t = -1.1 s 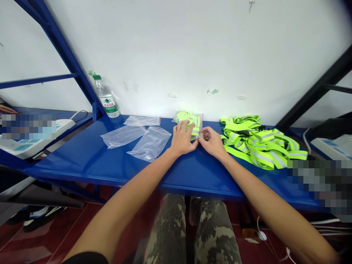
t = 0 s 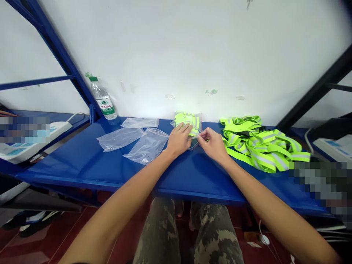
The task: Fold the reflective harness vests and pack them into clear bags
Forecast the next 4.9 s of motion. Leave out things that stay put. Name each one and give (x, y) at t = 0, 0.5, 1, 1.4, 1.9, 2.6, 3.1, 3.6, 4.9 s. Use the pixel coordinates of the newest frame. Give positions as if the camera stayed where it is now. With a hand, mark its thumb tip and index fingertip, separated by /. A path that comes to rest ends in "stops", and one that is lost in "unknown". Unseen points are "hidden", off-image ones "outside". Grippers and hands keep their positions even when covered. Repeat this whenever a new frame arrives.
clear zip bag with folded neon reflective vest: (188, 130) (201, 133) (198, 127) (195, 128) (196, 134) (199, 139) (197, 139) stops
left hand: (191, 138)/(194, 126) (196, 134)/(198, 124) (205, 112)/(196, 116) (199, 107)/(197, 114) (202, 114)/(199, 124) (210, 124)/(204, 133) (207, 123)/(208, 125) (207, 124)/(207, 126) (208, 131)/(206, 129)
right hand: (198, 136)/(200, 137) (212, 126)/(214, 124) (215, 118)/(214, 121) (212, 120)/(211, 122) (207, 126)/(206, 124) (209, 124)/(209, 126) (206, 128)/(206, 127) (207, 127)/(206, 127) (205, 137)/(210, 130)

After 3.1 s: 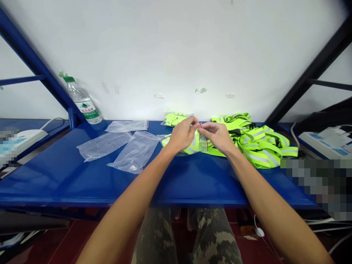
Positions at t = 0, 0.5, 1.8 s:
left hand: (198, 124)/(199, 126) (198, 126)/(198, 127) (199, 133)/(198, 131)
right hand: (197, 130)/(197, 129) (198, 129)/(198, 129) (196, 139)/(202, 132)

